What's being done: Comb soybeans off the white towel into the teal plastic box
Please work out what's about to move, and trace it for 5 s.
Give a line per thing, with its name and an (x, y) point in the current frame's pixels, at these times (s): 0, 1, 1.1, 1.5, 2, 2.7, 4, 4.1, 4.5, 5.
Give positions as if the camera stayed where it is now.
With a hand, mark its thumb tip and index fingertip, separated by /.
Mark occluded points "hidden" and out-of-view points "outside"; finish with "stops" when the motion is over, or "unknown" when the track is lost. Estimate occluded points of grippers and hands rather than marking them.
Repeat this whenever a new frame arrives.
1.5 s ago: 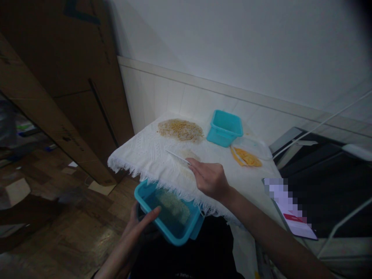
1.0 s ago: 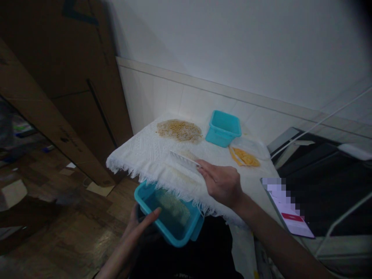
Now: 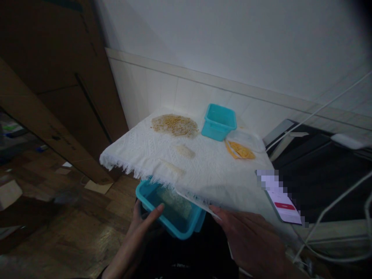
teal plastic box with side clip: (171, 209) (163, 205) (161, 203) (159, 203) (155, 200) (153, 201) (162, 206) stops
white slotted plastic comb scraper: (195, 201) (191, 177) (188, 171) (173, 188) (171, 158) (157, 187) (177, 151) (177, 153) (197, 140) (187, 135)
left hand: (163, 201)/(146, 193) (156, 198)/(140, 192) (156, 197)/(138, 191) (154, 198)/(137, 190) (149, 195)/(131, 190) (148, 194)/(133, 190) (155, 199)/(139, 190) (155, 198)/(139, 191) stops
right hand: (230, 217)/(211, 213) (214, 189)/(200, 183) (209, 182)/(195, 172) (203, 212)/(186, 204) (188, 165)/(177, 158) (189, 200)/(170, 194) (189, 158)/(177, 150) (188, 159)/(177, 151) (206, 140)/(200, 136) (196, 135)/(192, 130)

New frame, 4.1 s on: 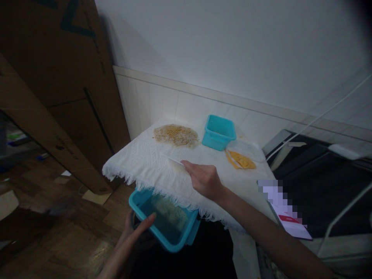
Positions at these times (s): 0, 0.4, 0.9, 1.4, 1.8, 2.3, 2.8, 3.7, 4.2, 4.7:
white slotted plastic comb scraper: (179, 164) (199, 150) (189, 145) (178, 140) (175, 139) (167, 137) (167, 145) (170, 148) (166, 164) (188, 159)
right hand: (190, 170)/(179, 162) (207, 151)/(202, 147) (197, 145)/(194, 141) (186, 139)/(182, 133) (182, 138)/(179, 132) (172, 136)/(169, 130) (174, 143)/(172, 140) (176, 148)/(175, 145) (176, 160)/(171, 160) (196, 160)/(191, 158)

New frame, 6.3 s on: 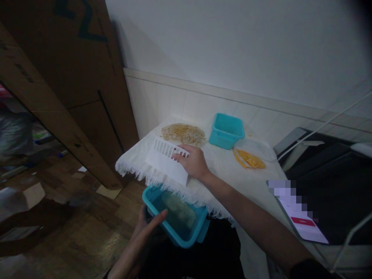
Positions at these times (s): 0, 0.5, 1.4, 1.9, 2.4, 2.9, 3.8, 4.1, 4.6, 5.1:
white slotted plastic comb scraper: (168, 160) (181, 157) (201, 148) (187, 164) (175, 158) (212, 169) (205, 203) (207, 205) (200, 193) (195, 202)
right hand: (174, 156)/(172, 150) (186, 152)/(186, 147) (207, 147)/(206, 142) (197, 171)/(189, 167) (184, 158)/(177, 156) (222, 172)/(215, 165) (237, 223)/(226, 211) (238, 216)/(220, 206) (230, 207)/(217, 201) (229, 223)/(211, 218)

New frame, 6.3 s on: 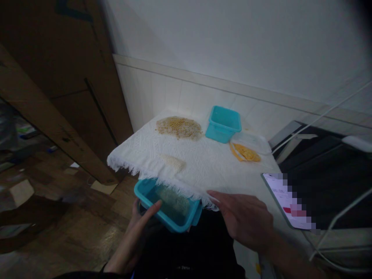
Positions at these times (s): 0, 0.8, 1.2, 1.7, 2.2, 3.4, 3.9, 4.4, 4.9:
white slotted plastic comb scraper: (194, 191) (184, 177) (181, 176) (171, 184) (169, 187) (198, 178) (184, 176) (187, 184) (196, 171)
left hand: (162, 199)/(144, 192) (158, 197)/(139, 191) (156, 197)/(139, 191) (156, 197)/(137, 192) (157, 198)/(138, 192) (159, 197)/(140, 192) (159, 197)/(140, 192) (158, 199)/(138, 192) (156, 196)/(136, 191)
right hand: (221, 200)/(207, 195) (202, 183)/(191, 180) (199, 183)/(188, 179) (192, 191)/(179, 187) (196, 201)/(181, 197) (215, 183)/(208, 180) (201, 181)/(190, 178) (210, 188)/(196, 184) (211, 174)/(203, 169)

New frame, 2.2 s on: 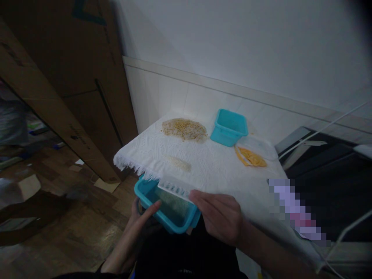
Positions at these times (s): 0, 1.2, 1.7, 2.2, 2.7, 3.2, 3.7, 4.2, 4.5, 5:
white slotted plastic comb scraper: (176, 189) (204, 181) (191, 178) (195, 187) (203, 174) (186, 165) (176, 172) (195, 194) (198, 184) (191, 180)
right hand: (203, 204)/(188, 200) (222, 187)/(215, 183) (208, 184)/(197, 181) (217, 192)/(203, 187) (218, 178)/(210, 172) (199, 165)/(193, 162) (195, 178)/(187, 175) (224, 205)/(212, 203) (219, 193)/(210, 191) (213, 189)/(203, 187)

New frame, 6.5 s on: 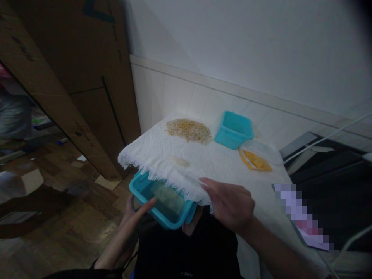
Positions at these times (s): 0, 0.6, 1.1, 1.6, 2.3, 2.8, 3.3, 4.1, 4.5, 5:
teal plastic box with side clip: (163, 201) (169, 205) (169, 204) (168, 203) (167, 202) (168, 202) (166, 201) (161, 197) stops
white slotted plastic comb scraper: (187, 177) (206, 175) (197, 167) (178, 159) (176, 170) (205, 180) (199, 184) (181, 178) (177, 170) (195, 165)
right hand: (211, 187)/(198, 182) (225, 181)/(217, 177) (211, 170)/(205, 166) (191, 162)/(185, 158) (194, 177)/(182, 172) (223, 189)/(214, 183) (221, 196)/(211, 192) (202, 188)/(190, 183) (197, 182)/(185, 176) (211, 174)/(202, 170)

